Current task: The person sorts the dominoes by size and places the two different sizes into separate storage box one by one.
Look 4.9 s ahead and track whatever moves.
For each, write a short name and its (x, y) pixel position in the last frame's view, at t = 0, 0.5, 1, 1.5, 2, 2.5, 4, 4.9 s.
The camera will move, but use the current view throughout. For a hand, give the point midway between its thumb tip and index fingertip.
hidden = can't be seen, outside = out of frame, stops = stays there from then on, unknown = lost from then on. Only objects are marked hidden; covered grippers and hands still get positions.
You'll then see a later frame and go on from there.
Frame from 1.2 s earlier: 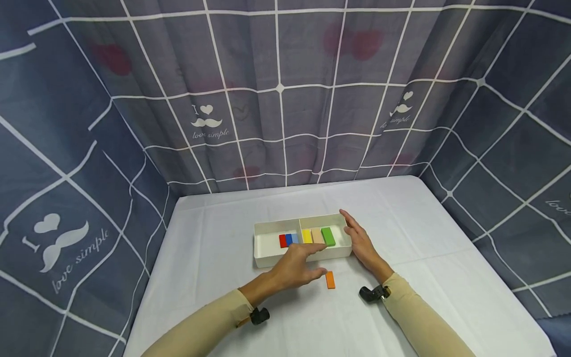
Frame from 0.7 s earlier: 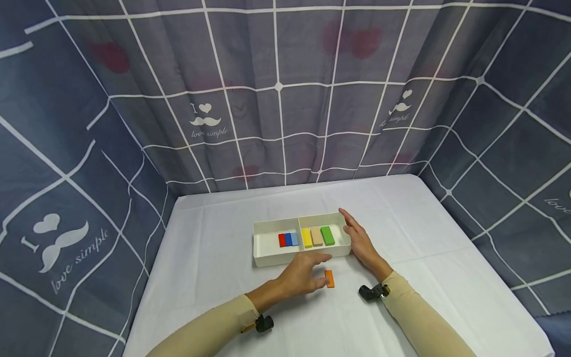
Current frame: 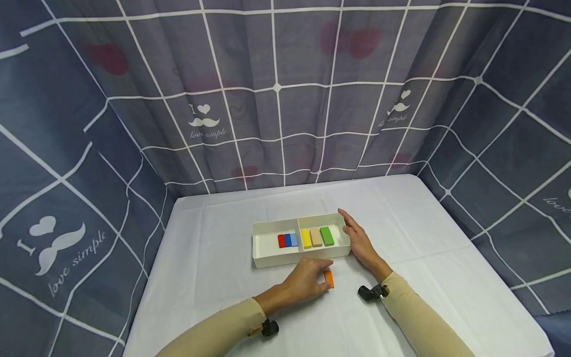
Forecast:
small orange domino: (329, 279) (330, 280) (329, 279) (328, 277) (328, 270) (319, 263) (277, 238) (274, 244)
left hand: (331, 278) (331, 280) (331, 279) (330, 277) (329, 270) (322, 263) (276, 237) (273, 243)

